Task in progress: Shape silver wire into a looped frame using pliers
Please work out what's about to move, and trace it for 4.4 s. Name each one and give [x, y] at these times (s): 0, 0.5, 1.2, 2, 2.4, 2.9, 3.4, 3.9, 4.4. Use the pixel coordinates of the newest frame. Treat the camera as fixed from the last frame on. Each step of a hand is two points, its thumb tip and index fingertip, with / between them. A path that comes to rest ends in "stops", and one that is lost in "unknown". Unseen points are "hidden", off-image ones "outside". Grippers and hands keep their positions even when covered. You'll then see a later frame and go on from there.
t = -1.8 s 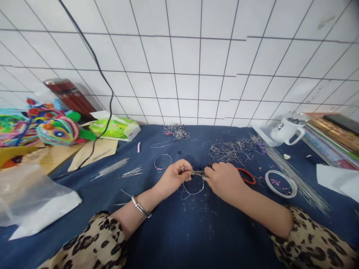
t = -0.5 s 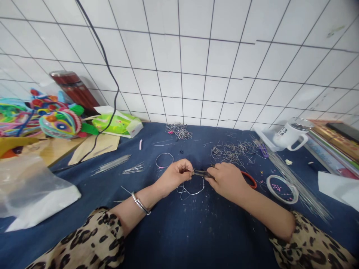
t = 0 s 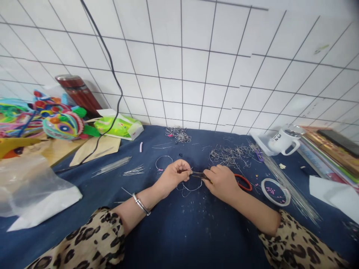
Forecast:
silver wire ring with loops: [191, 182] [191, 186] [196, 194] [193, 194] [194, 197] stops
dark needle-nose pliers: [201, 175] [208, 173] [208, 180] [212, 174] [205, 177] [205, 178] stops
left hand: [192, 172]/[190, 171] [192, 176]/[191, 173] [198, 183]/[197, 179] [197, 183]/[196, 180] [199, 185]/[197, 180] stops
right hand: [205, 178]/[206, 176] [207, 174]/[205, 169] [202, 182]/[205, 185] [207, 175]/[206, 178] [199, 181]/[203, 185] [201, 182]/[207, 187] [203, 183]/[205, 186] [207, 184]/[208, 187] [205, 185]/[205, 187]

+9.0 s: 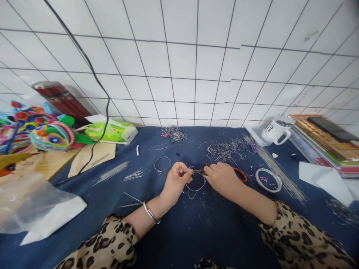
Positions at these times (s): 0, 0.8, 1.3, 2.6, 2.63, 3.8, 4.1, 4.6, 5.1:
right hand: [206, 175]/[208, 174] [205, 178]/[208, 176] [208, 173]/[210, 166] [203, 177]/[209, 174] [204, 177]/[209, 174] [204, 177]/[209, 176] stops

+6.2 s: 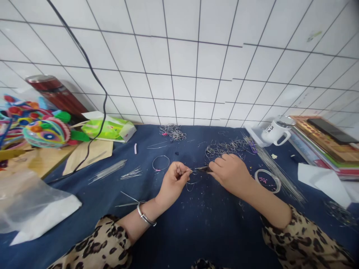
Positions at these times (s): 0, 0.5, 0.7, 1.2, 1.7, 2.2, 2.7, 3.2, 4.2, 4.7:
right hand: [211, 172]/[215, 170] [208, 172]/[211, 173] [207, 175]/[211, 175] [204, 178]/[210, 176] [204, 178]/[209, 177] [203, 175]/[205, 171] [205, 174]/[205, 170] [204, 176]/[205, 170] [205, 176]/[206, 174] [203, 173]/[207, 176]

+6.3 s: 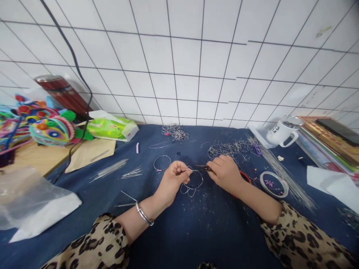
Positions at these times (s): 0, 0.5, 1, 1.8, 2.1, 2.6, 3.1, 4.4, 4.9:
silver wire ring with loops: [193, 181] [194, 182] [194, 182] [194, 181] [192, 179] [192, 180] [195, 186] stops
left hand: [191, 171]/[188, 170] [192, 173]/[189, 172] [192, 173]/[188, 172] [193, 174]/[190, 171] [191, 170]/[188, 168] [190, 170]/[188, 167] [194, 175]/[191, 171] stops
right hand: [209, 169]/[209, 167] [210, 171]/[208, 169] [209, 173]/[208, 169] [208, 174]/[209, 173] [206, 173]/[210, 173] [203, 175]/[208, 173] [203, 175]/[208, 173] [203, 178]/[209, 182] [203, 180]/[210, 183]

